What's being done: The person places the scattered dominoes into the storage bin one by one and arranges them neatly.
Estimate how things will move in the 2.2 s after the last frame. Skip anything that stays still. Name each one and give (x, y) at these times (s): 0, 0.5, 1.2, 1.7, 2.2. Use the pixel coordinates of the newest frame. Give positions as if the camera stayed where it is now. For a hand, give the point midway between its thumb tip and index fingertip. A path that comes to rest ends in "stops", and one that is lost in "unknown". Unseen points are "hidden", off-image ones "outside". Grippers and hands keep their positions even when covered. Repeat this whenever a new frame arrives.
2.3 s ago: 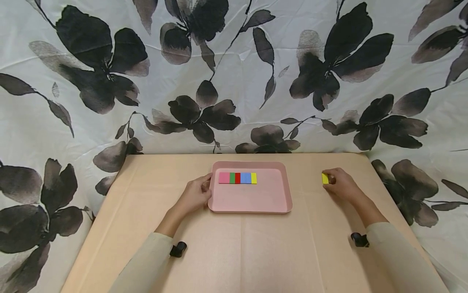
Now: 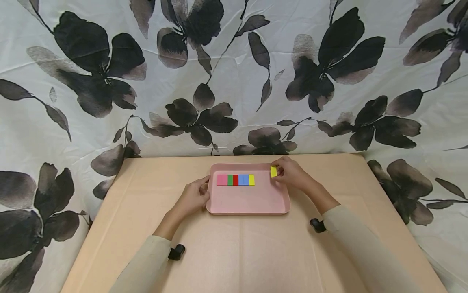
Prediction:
yellow domino: (273, 172) (262, 175) (258, 178) stops
right hand: (271, 174) (259, 178) (254, 180) stops

